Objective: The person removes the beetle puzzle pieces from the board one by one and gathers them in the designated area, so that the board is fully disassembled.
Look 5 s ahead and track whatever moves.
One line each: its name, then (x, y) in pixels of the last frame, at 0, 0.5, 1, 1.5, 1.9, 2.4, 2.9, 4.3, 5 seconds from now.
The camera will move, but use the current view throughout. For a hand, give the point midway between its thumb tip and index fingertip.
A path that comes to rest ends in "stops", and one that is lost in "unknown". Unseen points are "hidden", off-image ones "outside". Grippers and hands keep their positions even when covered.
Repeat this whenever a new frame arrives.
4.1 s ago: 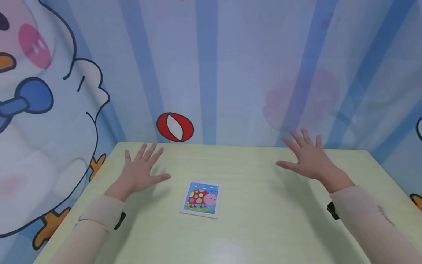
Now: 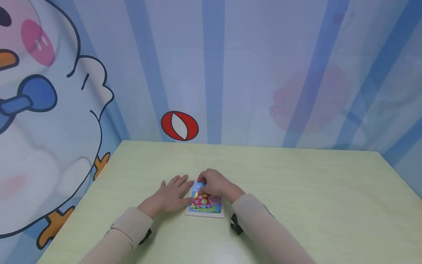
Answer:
blue sky corner puzzle piece: (198, 187) (199, 187) (198, 186) (198, 186) (197, 186) (203, 178) (225, 166) (246, 171) (246, 172)
right hand: (198, 183) (198, 183) (199, 183) (199, 182) (199, 181) (205, 172) (226, 161) (244, 166) (245, 168)

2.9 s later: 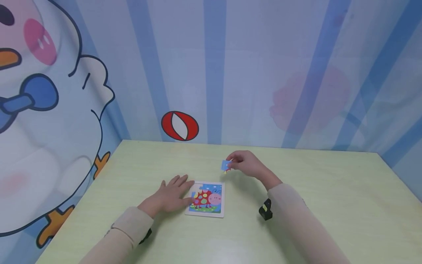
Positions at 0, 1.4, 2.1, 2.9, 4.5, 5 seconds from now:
blue sky corner puzzle piece: (226, 166) (246, 171) stops
right hand: (226, 161) (244, 166) (244, 168) (240, 162) (203, 184) (203, 186)

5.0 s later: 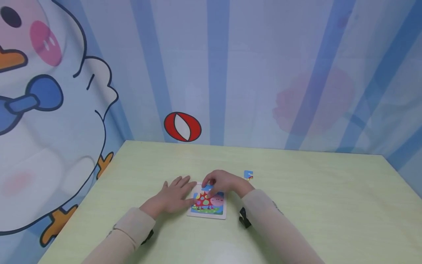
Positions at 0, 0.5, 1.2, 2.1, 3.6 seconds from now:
blue and red edge puzzle piece with side tabs: (208, 189) (208, 189) (209, 188) (209, 186) (250, 172)
right hand: (205, 187) (205, 187) (206, 185) (207, 184) (249, 166)

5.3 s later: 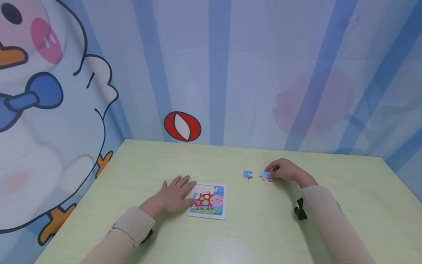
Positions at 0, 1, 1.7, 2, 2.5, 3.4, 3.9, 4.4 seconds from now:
right hand: (262, 171) (261, 168) (230, 167) (221, 174) (215, 185) (215, 191) (214, 190) (215, 186)

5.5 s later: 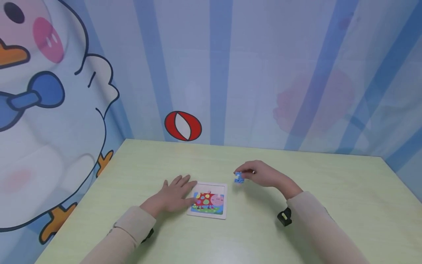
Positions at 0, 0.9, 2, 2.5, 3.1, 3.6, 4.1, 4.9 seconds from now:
blue corner puzzle piece with antennae: (239, 177) (285, 175) (284, 178) stops
right hand: (236, 171) (279, 168) (278, 173) (279, 173) (272, 165) (245, 162) (213, 174) (200, 187)

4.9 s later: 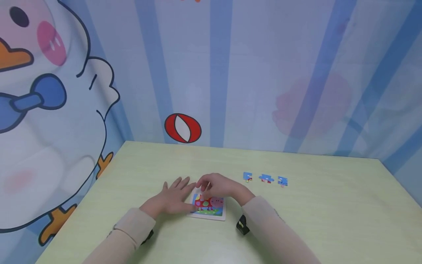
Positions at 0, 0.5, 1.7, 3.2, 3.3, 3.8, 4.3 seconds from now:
puzzle piece with red and yellow beetle shell: (198, 199) (199, 198) (199, 198) (218, 187) (223, 187) (241, 189) (248, 190)
right hand: (199, 188) (198, 193) (200, 193) (217, 180) (222, 179) (240, 181) (245, 181)

